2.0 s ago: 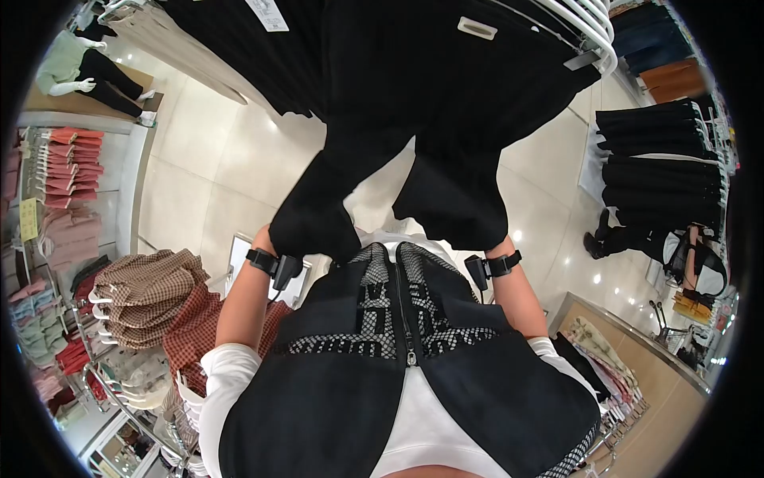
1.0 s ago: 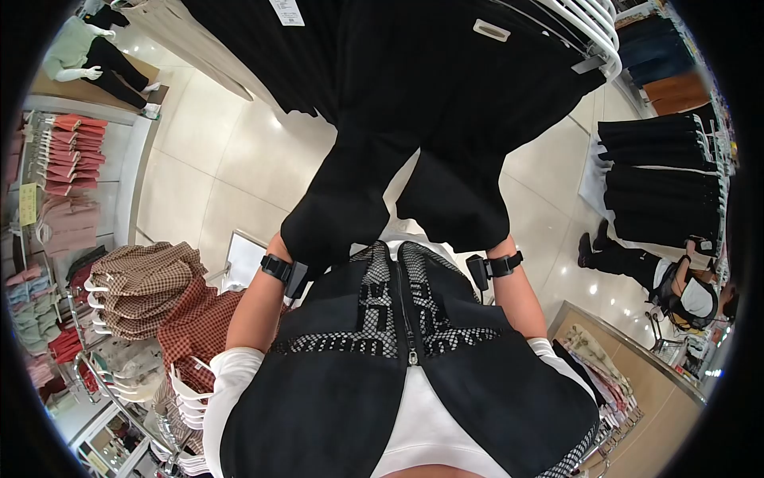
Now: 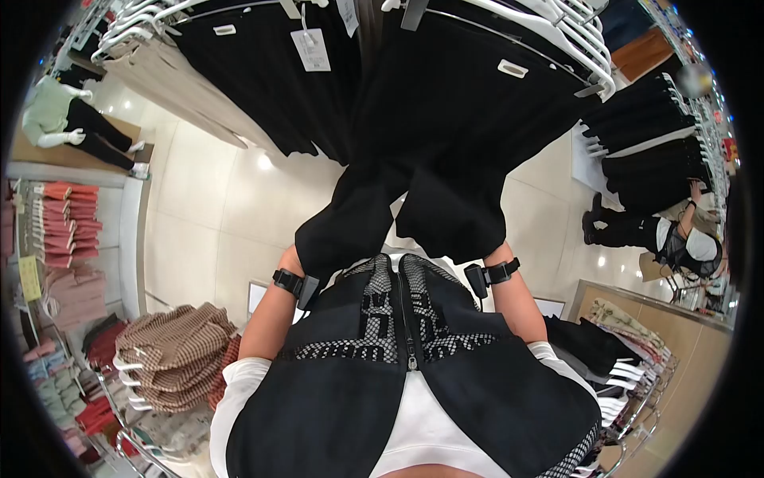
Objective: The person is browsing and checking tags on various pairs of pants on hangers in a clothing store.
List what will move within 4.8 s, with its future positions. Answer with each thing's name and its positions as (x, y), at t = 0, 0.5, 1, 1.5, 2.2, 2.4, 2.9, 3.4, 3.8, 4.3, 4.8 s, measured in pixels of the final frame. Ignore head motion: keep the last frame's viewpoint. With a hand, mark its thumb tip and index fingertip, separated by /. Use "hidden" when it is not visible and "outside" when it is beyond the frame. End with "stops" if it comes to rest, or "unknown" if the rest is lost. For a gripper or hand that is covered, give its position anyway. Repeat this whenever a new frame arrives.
left hand: (350, 246)/(357, 225) (323, 212)/(336, 198) (299, 219)/(317, 199) (299, 214)/(314, 190) (309, 214)/(324, 186) (310, 218)/(324, 189) (320, 222)/(338, 200) unknown
right hand: (457, 237)/(452, 226) (424, 245)/(424, 232) (410, 264)/(413, 251) (414, 257)/(415, 245) (406, 257)/(407, 246) (406, 258)/(407, 247) (417, 259)/(417, 249) (437, 255)/(435, 246) (463, 265)/(459, 256) (465, 258)/(460, 251) (467, 257)/(462, 251)

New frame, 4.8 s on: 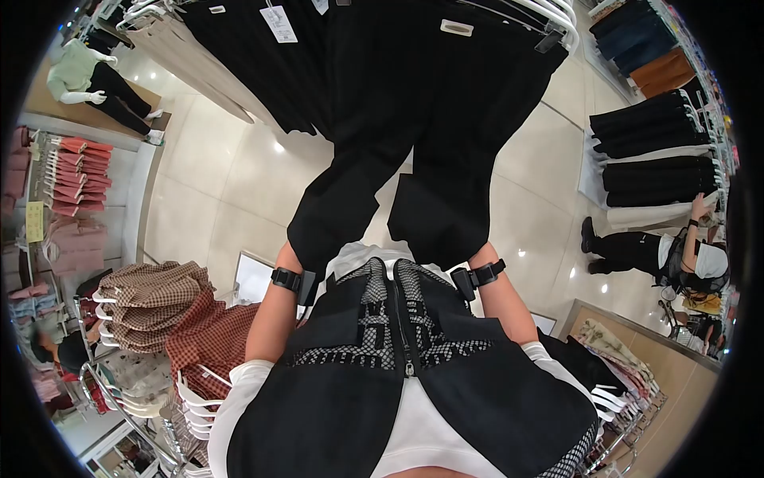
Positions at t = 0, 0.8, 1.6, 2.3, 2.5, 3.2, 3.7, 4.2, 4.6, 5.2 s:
black pants with a waistband patch: (424, 108) (425, 113) (424, 121) (424, 111) (420, 113) (383, 103) (365, 45) stops
right hand: (440, 244)/(437, 237) (448, 256)/(445, 250) (444, 262)/(442, 257) (442, 241)/(440, 234) (441, 236)/(441, 229) (395, 253)/(398, 246) (373, 240)/(375, 241) (355, 214)/(363, 214) (310, 133)/(320, 143) (278, 111)/(287, 120)

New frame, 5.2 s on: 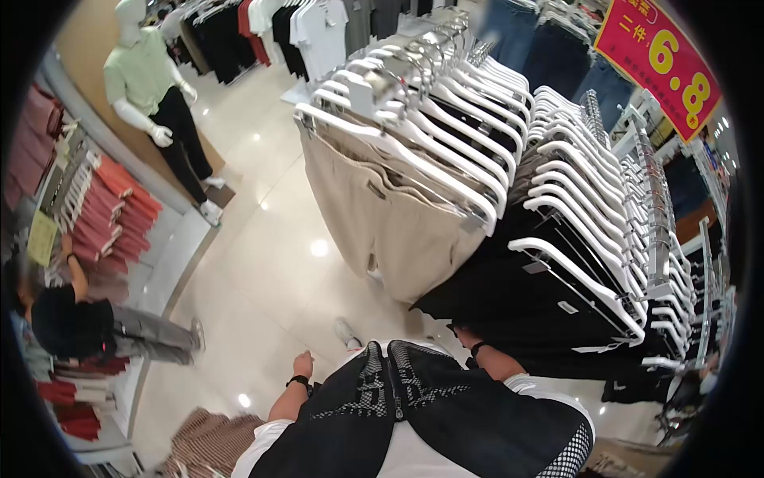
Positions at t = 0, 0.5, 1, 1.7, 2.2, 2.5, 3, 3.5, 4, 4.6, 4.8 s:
beige elastic-waist pants: (384, 229) (384, 229) (382, 239) (366, 239) (342, 228) (344, 226) (335, 231) (332, 226) (340, 246) stops
left hand: (306, 351)/(310, 360) (292, 258)/(295, 266) (338, 233)/(334, 217) (311, 225)/(322, 228) (275, 198)/(300, 209) (280, 213)/(300, 229) (270, 219)/(290, 236) (271, 210)/(291, 226) (284, 232)/(302, 245) (287, 240)/(305, 252) (290, 283)/(310, 274)
right hand: (453, 325)/(455, 332) (425, 319)/(426, 325) (417, 282)/(434, 272) (409, 276)/(402, 272) (378, 277)/(365, 271) (363, 287)/(354, 279) (357, 294)/(353, 278) (326, 284)/(320, 279) (353, 293)/(338, 276) (339, 291)/(336, 276) (306, 284)/(315, 269)

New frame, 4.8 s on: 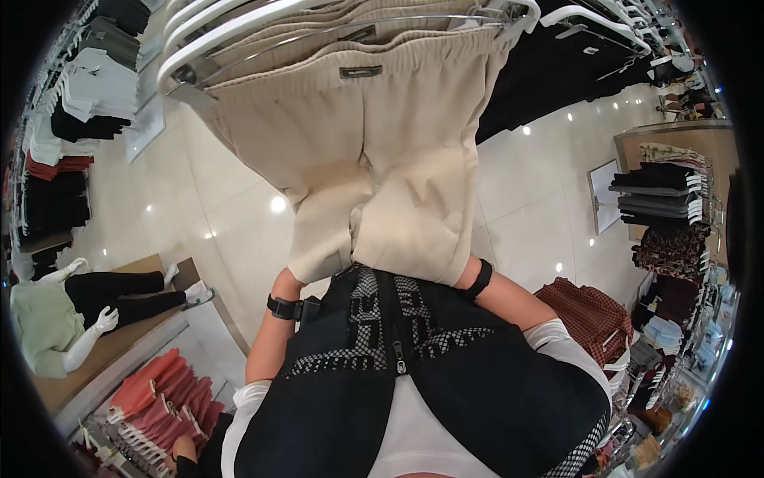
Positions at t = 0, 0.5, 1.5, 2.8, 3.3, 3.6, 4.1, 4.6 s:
beige elastic-waist pants: (368, 167) (406, 164) (458, 151) (371, 132) (347, 125) (343, 135) (344, 140) (355, 129)
left hand: (356, 257)/(360, 227) (402, 236)/(402, 217) (453, 207)/(434, 192) (284, 167)/(259, 150) (282, 160)/(280, 155) (282, 163)/(286, 157) unknown
right hand: (386, 239)/(369, 217) (447, 235)/(430, 207) (497, 208)/(470, 197) (453, 170)/(448, 168) (386, 99)/(377, 62) (395, 120)/(389, 102) (406, 129)/(393, 113) (408, 116)/(394, 90)

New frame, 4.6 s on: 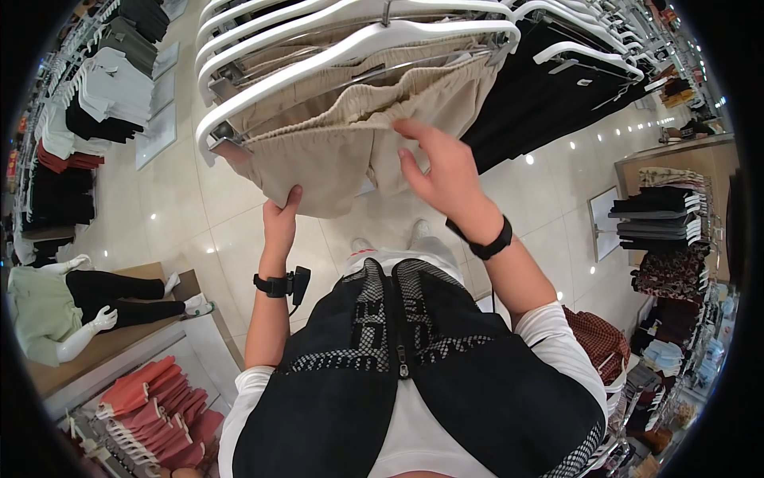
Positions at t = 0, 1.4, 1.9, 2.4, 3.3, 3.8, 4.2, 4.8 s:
beige elastic-waist pants: (362, 158) (373, 153) (379, 143) (392, 136) (423, 144) (419, 155) (456, 164) (399, 175)
left hand: (298, 186)/(300, 182) (304, 185)/(302, 179) (301, 182)/(301, 183) (291, 190)/(285, 180) (239, 176)/(239, 161) (324, 209)/(318, 201) (290, 235)/(304, 210) (332, 226)/(323, 215)
right hand: (409, 149)/(397, 126) (411, 129)/(416, 123) (399, 97)/(409, 94) (459, 89)/(463, 78) (504, 77)/(504, 71) (480, 112)/(469, 111) (514, 97)/(487, 98) (455, 156)/(452, 145)

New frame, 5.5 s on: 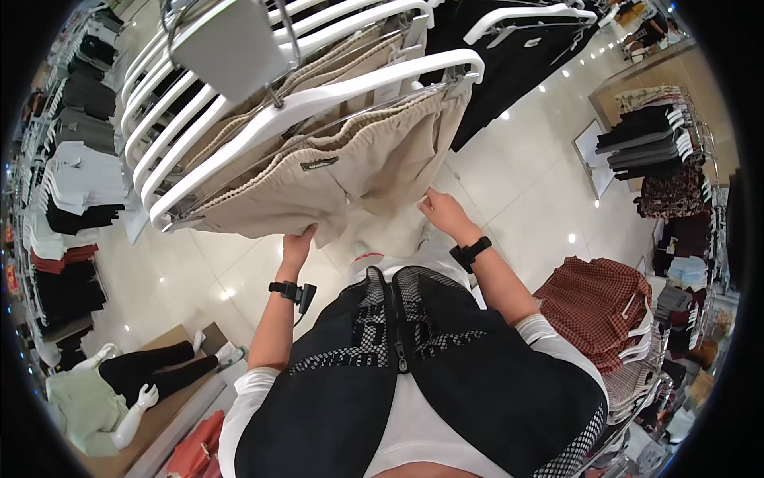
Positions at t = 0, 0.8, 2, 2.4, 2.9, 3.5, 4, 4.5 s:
beige elastic-waist pants: (349, 191) (343, 170) stops
black pants with a white price tag: (504, 72) (504, 72) (504, 72) (504, 72) (512, 83) (504, 101) (491, 101) (502, 92)
left hand: (315, 225)/(310, 218) (407, 236)/(402, 236) (424, 162)/(423, 155) (415, 148)/(397, 141) (467, 174)/(458, 179) (465, 203)/(463, 211) (443, 198)/(437, 207) (442, 182)/(440, 189)
right hand: (420, 205)/(423, 199) (498, 211)/(496, 203) (502, 132)/(500, 127) (515, 109)/(515, 98) (508, 122)/(498, 113) (498, 134)/(491, 129) (497, 141)/(498, 147) (511, 155)/(507, 151)

